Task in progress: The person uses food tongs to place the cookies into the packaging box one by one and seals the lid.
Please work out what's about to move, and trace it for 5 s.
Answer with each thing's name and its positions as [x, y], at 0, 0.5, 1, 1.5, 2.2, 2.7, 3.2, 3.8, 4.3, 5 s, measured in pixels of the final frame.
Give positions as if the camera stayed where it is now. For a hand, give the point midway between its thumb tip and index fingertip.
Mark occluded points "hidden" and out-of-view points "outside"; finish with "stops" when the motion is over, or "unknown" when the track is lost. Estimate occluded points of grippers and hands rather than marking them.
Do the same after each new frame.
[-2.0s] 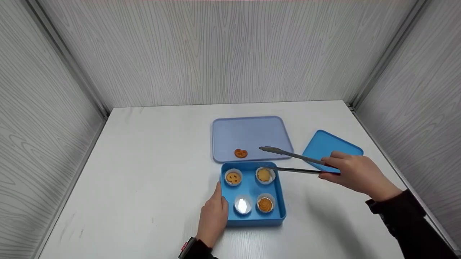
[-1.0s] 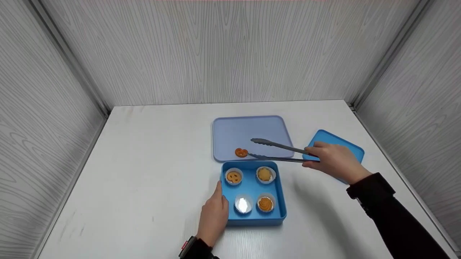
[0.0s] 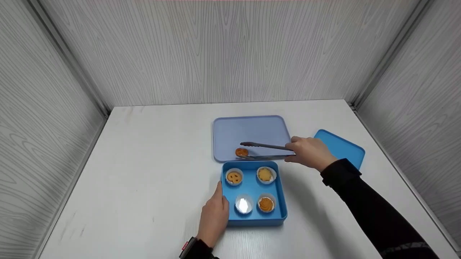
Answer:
metal tongs with red handle: [285, 153] [286, 151] [284, 153] [284, 154] [286, 154] [295, 160] [305, 170] [306, 180] [305, 188] [304, 195]
pretzel-shaped cookie: [241, 153] [243, 149] [243, 150] [243, 150] [240, 145] [243, 148] [249, 157] [246, 172] [244, 186] [245, 199]
right hand: [284, 154] [284, 153] [283, 156] [284, 157] [284, 155] [293, 161] [303, 171] [304, 181] [302, 188] [302, 195]

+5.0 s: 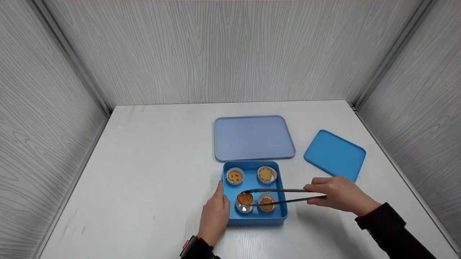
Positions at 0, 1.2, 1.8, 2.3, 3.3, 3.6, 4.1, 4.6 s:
metal tongs with red handle: [304, 195] [303, 194] [305, 190] [313, 184] [323, 174] [327, 178] [330, 188] [327, 192]
right hand: [303, 195] [301, 195] [302, 191] [310, 184] [322, 177] [325, 182] [329, 193] [324, 195]

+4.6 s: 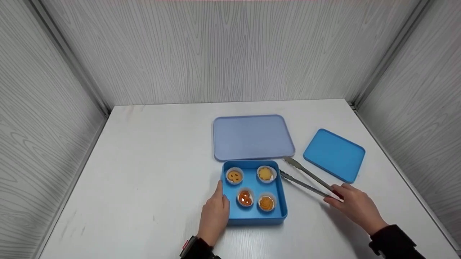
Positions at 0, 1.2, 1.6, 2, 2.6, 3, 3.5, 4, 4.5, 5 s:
metal tongs with red handle: [326, 191] [322, 200] stops
blue square box lid: [334, 155] [334, 155] [334, 155] [334, 155] [334, 155] [334, 154] [334, 154] [334, 151] [334, 142] [329, 136]
right hand: [324, 194] [319, 206] [324, 179] [326, 169] [326, 167] [328, 172] [334, 171] [334, 166] [344, 149] [349, 139]

